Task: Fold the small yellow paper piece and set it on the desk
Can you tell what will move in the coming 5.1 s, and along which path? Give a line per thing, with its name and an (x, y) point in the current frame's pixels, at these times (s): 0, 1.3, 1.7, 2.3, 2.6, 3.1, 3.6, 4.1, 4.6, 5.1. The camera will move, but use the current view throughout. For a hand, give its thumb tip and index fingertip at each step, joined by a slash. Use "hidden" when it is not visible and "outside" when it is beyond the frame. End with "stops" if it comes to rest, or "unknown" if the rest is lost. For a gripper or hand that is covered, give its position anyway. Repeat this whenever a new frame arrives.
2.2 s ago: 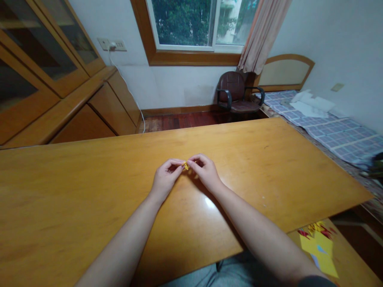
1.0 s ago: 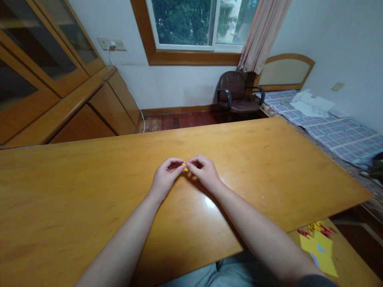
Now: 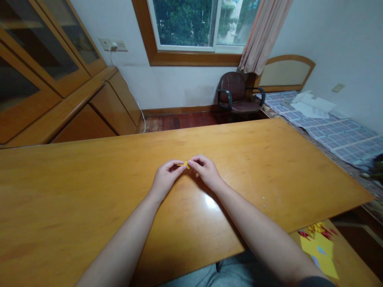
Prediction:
left hand: (186, 167)/(184, 165) (186, 167)/(185, 168) (183, 166)/(182, 166) (182, 166)/(182, 168) (182, 170)/(185, 169) (184, 169)/(184, 170) (185, 170)/(185, 170) (184, 168)/(184, 172) (185, 169)/(185, 172) (182, 169)/(182, 174)
right hand: (189, 162)/(190, 166) (187, 167)/(188, 168) (187, 166)/(189, 168) (188, 168)/(189, 169) (189, 168)/(191, 170) (187, 169)/(190, 171) (188, 169)/(190, 170) (187, 171)/(189, 171) (188, 170)/(190, 171) (186, 171)/(187, 173)

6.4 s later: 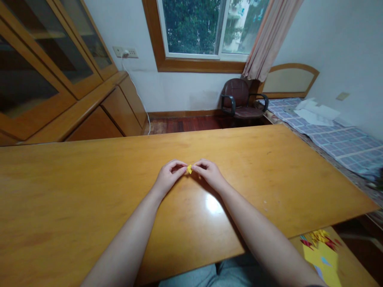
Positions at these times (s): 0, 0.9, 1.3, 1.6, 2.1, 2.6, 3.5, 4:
left hand: (187, 169)/(186, 168) (187, 168)/(185, 170) (188, 169)/(186, 168) (188, 169)/(187, 168) (189, 168)/(186, 166) (188, 168)/(184, 164) (185, 165)/(183, 159) (187, 167)/(188, 166)
right hand: (192, 168)/(194, 171) (190, 171)/(187, 170) (192, 168)/(190, 169) (191, 168)/(190, 168) (191, 167)/(193, 164) (191, 167)/(196, 160) (190, 166)/(191, 162) (191, 166)/(190, 165)

